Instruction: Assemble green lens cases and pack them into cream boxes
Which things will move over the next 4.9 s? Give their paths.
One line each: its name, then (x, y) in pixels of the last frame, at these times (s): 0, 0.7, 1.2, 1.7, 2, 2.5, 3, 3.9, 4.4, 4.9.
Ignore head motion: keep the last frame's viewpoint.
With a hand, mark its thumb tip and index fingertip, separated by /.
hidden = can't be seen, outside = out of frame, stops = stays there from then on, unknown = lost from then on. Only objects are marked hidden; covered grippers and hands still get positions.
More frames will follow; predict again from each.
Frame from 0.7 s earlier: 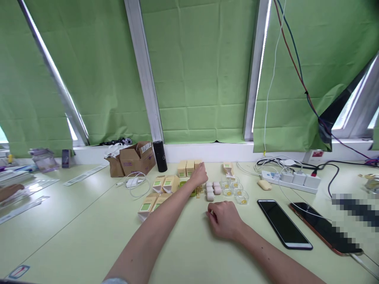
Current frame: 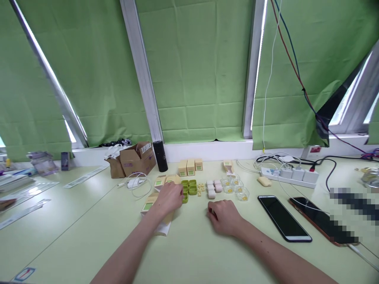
green lens case shell: (185, 198) (185, 198) (190, 202) (205, 204) (206, 201) (209, 193) stops
left hand: (180, 195)/(181, 197) (181, 202)/(182, 205) (183, 206)/(187, 209) (197, 214)/(202, 219) (198, 210)/(203, 215) (200, 200)/(201, 188) (198, 199)/(203, 187) (202, 197)/(203, 195) stops
right hand: (211, 214)/(213, 216) (213, 214)/(212, 215) (212, 211)/(212, 211) (210, 214)/(205, 203) (210, 209)/(205, 198) (214, 198)/(215, 185) (212, 201)/(212, 187) (213, 202)/(208, 189) (210, 201)/(207, 189) (210, 199)/(208, 188)

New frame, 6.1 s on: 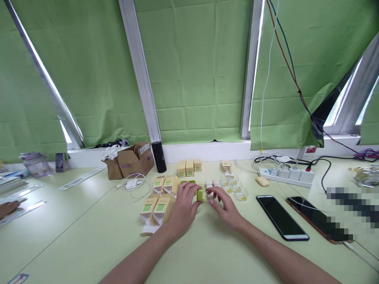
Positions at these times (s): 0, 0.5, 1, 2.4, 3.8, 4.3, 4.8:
green lens case shell: (200, 196) (195, 179) (201, 184) (205, 190) (209, 192) (210, 195) (211, 197)
small cream ring handle: hidden hidden hidden (217, 190) (218, 193) (215, 195) (213, 197)
left hand: (199, 200)/(202, 189) (197, 184)/(193, 173) (203, 191)/(197, 179) (206, 196)/(202, 185) (208, 199)/(206, 187) (210, 202)/(210, 190) (211, 204)/(211, 192)
right hand: (210, 199)/(206, 192) (209, 211)/(202, 204) (199, 210)/(197, 201) (218, 189)/(215, 188) (218, 193)/(217, 192) (219, 195)/(214, 193) (219, 196)/(214, 197)

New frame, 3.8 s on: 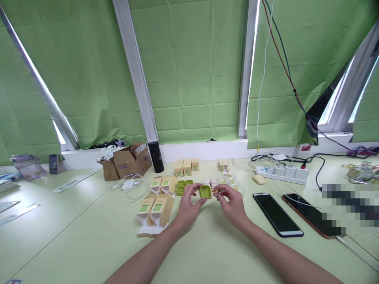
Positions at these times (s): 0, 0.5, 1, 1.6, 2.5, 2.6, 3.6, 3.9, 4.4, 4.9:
small cream ring handle: (214, 192) (211, 194) (210, 196) hidden hidden hidden (205, 193) stops
left hand: (205, 198)/(203, 186) (207, 202)/(207, 189) (207, 203)/(208, 191) (207, 204)/(208, 191) (207, 205)/(209, 192) (207, 205)/(209, 192) (201, 193)/(202, 189) (204, 195)/(204, 196) stops
right hand: (215, 192)/(213, 191) (215, 194)/(210, 193) (215, 195)/(211, 196) (214, 195)/(210, 197) (213, 196)/(210, 200) (213, 196)/(209, 198) (216, 199)/(210, 185) (215, 200)/(209, 187) stops

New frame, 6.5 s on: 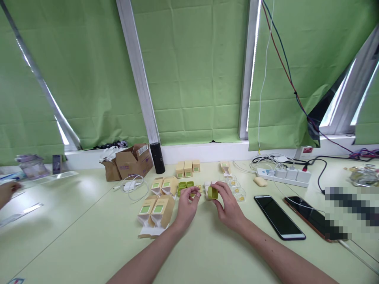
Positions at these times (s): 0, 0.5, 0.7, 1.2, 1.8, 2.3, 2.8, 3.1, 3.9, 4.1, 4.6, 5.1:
green lens case shell: (213, 192) (208, 195) (209, 195) (208, 195) (208, 194) (211, 190) (209, 195) (209, 198) (199, 188) stops
small cream ring handle: (207, 193) hidden hidden hidden hidden (209, 197) (208, 199) (207, 198) (194, 191) (193, 190) hidden hidden
white lens case insert: hidden hidden hidden hidden hidden hidden hidden hidden (209, 194) (209, 194) (209, 195) (214, 187)
left hand: (199, 193)/(199, 190) (206, 203)/(207, 189) (206, 202)/(206, 189) (206, 201)/(206, 190) (207, 200)/(206, 189) (202, 199)/(204, 187) (205, 203)/(209, 188) (205, 203)/(210, 192) (201, 195)/(197, 184) stops
right hand: (217, 199)/(211, 186) (214, 202)/(208, 196) (214, 202)/(206, 196) (214, 201)/(206, 196) (215, 201)/(205, 197) (216, 194)/(213, 192) (215, 191)/(214, 199) (214, 191)/(213, 199) (216, 195)/(212, 190) (214, 196)/(209, 189) (214, 197)/(210, 194) (217, 188)/(215, 186)

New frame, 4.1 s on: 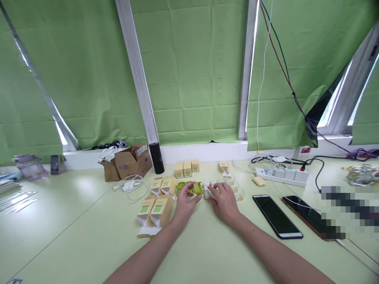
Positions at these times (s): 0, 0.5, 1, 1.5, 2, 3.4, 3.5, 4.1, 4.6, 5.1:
green lens case shell: (198, 188) (198, 188) (197, 187) (198, 188) (198, 189) (203, 195) (203, 195) (205, 196) (206, 195) (206, 192)
small cream ring handle: (192, 190) hidden hidden hidden hidden (197, 195) (197, 195) (199, 198) (199, 196) hidden
white lens case insert: (207, 194) (208, 195) (213, 187) (214, 186) (215, 190) (209, 194) stops
left hand: (201, 195)/(196, 184) (202, 195)/(195, 183) (201, 193)/(193, 183) (201, 194)/(194, 184) (201, 195)/(195, 184) (202, 203)/(202, 189) (202, 203)/(202, 190) (205, 204)/(202, 192) (206, 202)/(204, 190) (206, 200)/(206, 186)
right hand: (213, 196)/(208, 189) (212, 197)/(209, 194) (216, 187)/(213, 186) (218, 186)/(215, 186) (216, 191)/(216, 186) (209, 196)/(208, 193) (209, 196)/(208, 193) (209, 194)/(209, 196) (210, 193)/(207, 189) (210, 192)/(211, 191)

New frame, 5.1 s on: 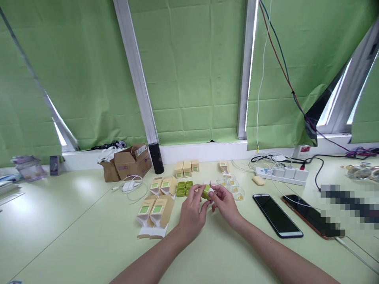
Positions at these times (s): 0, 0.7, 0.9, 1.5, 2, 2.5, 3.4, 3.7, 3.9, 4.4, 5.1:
left hand: (206, 200)/(206, 186) (203, 194)/(204, 185) (205, 195)/(206, 188) (207, 195)/(204, 188) (211, 199)/(206, 189) (210, 197)/(206, 190) (201, 193)/(198, 185) (201, 195)/(200, 185) (204, 200)/(205, 185) (208, 201)/(207, 189) (201, 189)/(201, 187)
right hand: (210, 192)/(211, 190) (207, 201)/(206, 188) (209, 200)/(203, 192) (210, 200)/(204, 192) (211, 200)/(204, 191) (212, 200)/(204, 193) (210, 193)/(213, 185) (213, 189)/(212, 186) (214, 187)/(211, 188) (214, 186)/(211, 198) (243, 197)/(240, 195)

